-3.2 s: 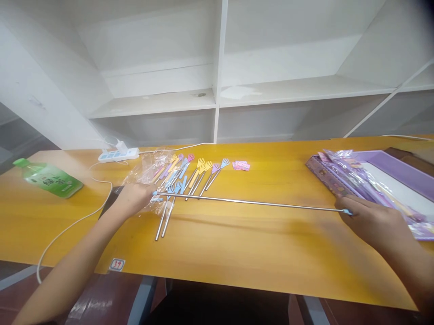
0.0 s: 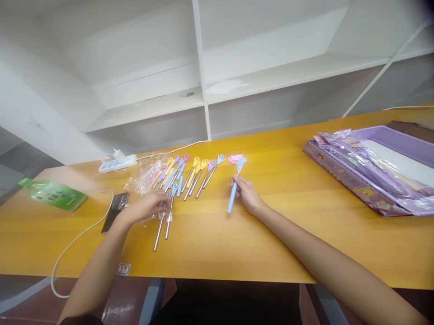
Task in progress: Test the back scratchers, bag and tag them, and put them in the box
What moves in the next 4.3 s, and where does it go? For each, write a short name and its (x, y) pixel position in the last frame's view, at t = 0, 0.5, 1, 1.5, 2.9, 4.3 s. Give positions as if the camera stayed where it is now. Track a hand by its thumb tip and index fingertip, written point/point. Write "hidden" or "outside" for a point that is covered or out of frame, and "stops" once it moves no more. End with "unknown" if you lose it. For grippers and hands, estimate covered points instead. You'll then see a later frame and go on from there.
blue telescopic back scratcher: (235, 185) (228, 189) (237, 190) (249, 181) (238, 187) (233, 190)
clear plastic sleeve bag: (157, 202) (172, 202) (206, 198) (239, 222) (223, 172) (219, 184)
left hand: (168, 207)/(168, 210) (195, 176)/(193, 178) (196, 187)/(200, 194) (182, 207)/(181, 210) (218, 206)/(225, 193) (208, 190)/(213, 183)
right hand: (233, 174)/(231, 186) (220, 187)/(216, 187) (224, 185)/(226, 191) (239, 170)/(240, 177) (222, 188)/(227, 184) (221, 187)/(223, 189)

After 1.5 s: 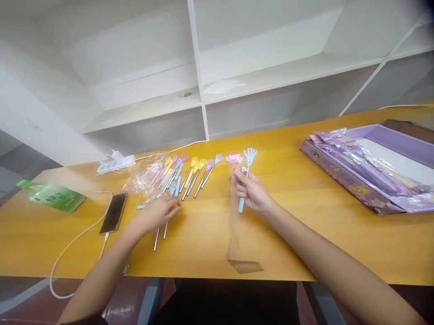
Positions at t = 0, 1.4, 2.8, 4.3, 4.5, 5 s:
blue telescopic back scratcher: (245, 181) (235, 187) (230, 190) (238, 190) (241, 190) (236, 195)
clear plastic sleeve bag: (236, 221) (221, 172) (217, 184) (212, 190) (213, 195) (220, 206)
left hand: (180, 208)/(180, 210) (216, 205)/(223, 192) (206, 190)/(211, 183) (200, 191)/(199, 178) (208, 202)/(205, 182) (221, 226)/(224, 200)
right hand: (235, 170)/(237, 177) (220, 187)/(224, 184) (219, 187)/(221, 189) (228, 197)/(223, 192) (232, 200)/(228, 195) (226, 207)/(222, 201)

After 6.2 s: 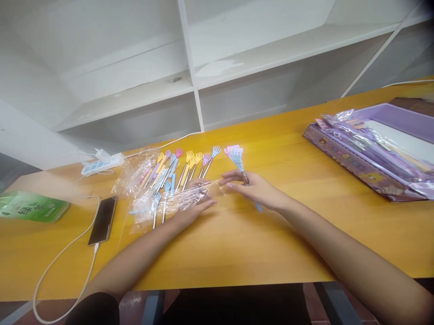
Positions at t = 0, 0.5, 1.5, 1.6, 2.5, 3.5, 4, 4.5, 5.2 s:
blue telescopic back scratcher: (246, 181) (240, 188) (254, 178) (256, 175) (261, 177) (247, 180) (243, 182) stops
clear plastic sleeve bag: (186, 196) (195, 191) (200, 184) (202, 183) (197, 183) stops
left hand: (215, 200)/(209, 184) (218, 205)/(214, 192) (208, 191)/(201, 177) (206, 188)/(199, 176) (204, 184)/(197, 175) (203, 185)/(199, 171) (204, 185)/(200, 174) (195, 175)/(202, 176) (195, 175)/(206, 175)
right hand: (225, 185)/(222, 178) (222, 191)/(225, 192) (237, 173)/(237, 172) (242, 168)/(241, 168) (248, 176)/(249, 178) (234, 179)/(240, 180) (231, 182)/(237, 184) stops

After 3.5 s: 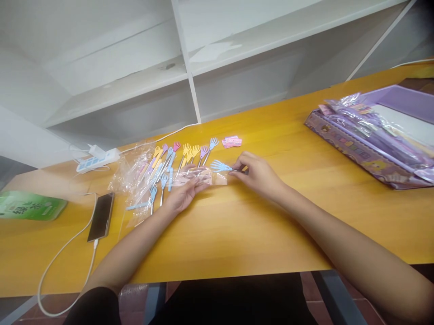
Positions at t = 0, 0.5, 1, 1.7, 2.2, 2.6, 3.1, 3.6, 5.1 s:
blue telescopic back scratcher: (244, 172) (240, 174) (239, 174) (237, 176) (237, 178) (234, 181) (231, 186) (229, 183) (217, 182)
clear plastic sleeve bag: (193, 178) (190, 179) (190, 177) (191, 178) (190, 179) (188, 178) (182, 176) (173, 172) (175, 176)
left hand: (199, 179)/(195, 164) (199, 179)/(196, 167) (191, 169)/(198, 169) (190, 169)/(202, 169) (190, 169)/(197, 161) (190, 168)/(197, 161) (195, 173)/(206, 169) (201, 179)/(202, 173) (204, 184)/(197, 165)
right hand: (231, 172)/(237, 172) (227, 175)/(234, 176) (227, 174)/(233, 176) (225, 175)/(232, 178) (224, 176)/(231, 180) (223, 180)/(229, 183) (221, 186)/(224, 187) (223, 187)/(219, 177) (220, 184)/(224, 187)

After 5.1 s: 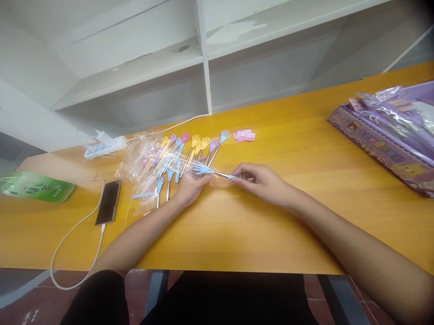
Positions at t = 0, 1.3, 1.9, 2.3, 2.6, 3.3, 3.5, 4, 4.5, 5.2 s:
blue telescopic back scratcher: (228, 176) (224, 177) (223, 180) (221, 180) (218, 182) (219, 180) (224, 174) (222, 177) (219, 180) (212, 169)
clear plastic sleeve bag: (183, 167) (183, 170) (186, 174) (188, 173) (188, 173) (188, 173) (189, 169) (191, 173) (189, 175) (180, 166)
left hand: (214, 177)/(206, 157) (212, 177)/(214, 169) (214, 177)/(218, 176) (222, 185)/(222, 178) (225, 189)/(224, 181) (220, 190)/(223, 175) (199, 173)/(214, 162) (204, 168)/(201, 167) (211, 174)/(212, 171) (202, 164)/(199, 155)
right hand: (232, 179)/(234, 182) (226, 183)/(234, 181) (226, 184)/(233, 183) (225, 185)/(230, 184) (226, 187)/(225, 185) (227, 184)/(228, 181) (231, 179)/(233, 175) (231, 183)/(234, 180) (227, 186)/(230, 185) (239, 179)/(236, 174)

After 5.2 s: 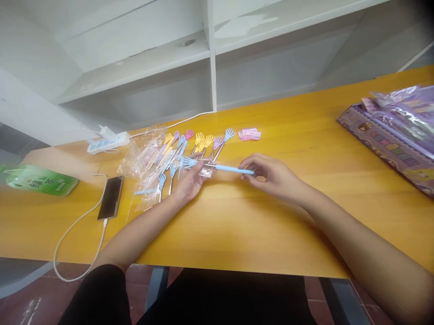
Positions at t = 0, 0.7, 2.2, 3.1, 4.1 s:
blue telescopic back scratcher: (216, 167) (207, 173) (194, 180) (195, 181) (209, 172)
clear plastic sleeve bag: (183, 163) (189, 173) (188, 179) (191, 177) (208, 171)
left hand: (206, 162)/(203, 153) (221, 179)/(218, 163) (226, 192)/(226, 180) (228, 209)/(233, 195) (222, 181)/(221, 176)
right hand: (243, 178)/(240, 173) (237, 181)/(234, 181) (234, 193)/(226, 192) (230, 200)/(227, 194) (230, 196)/(221, 193)

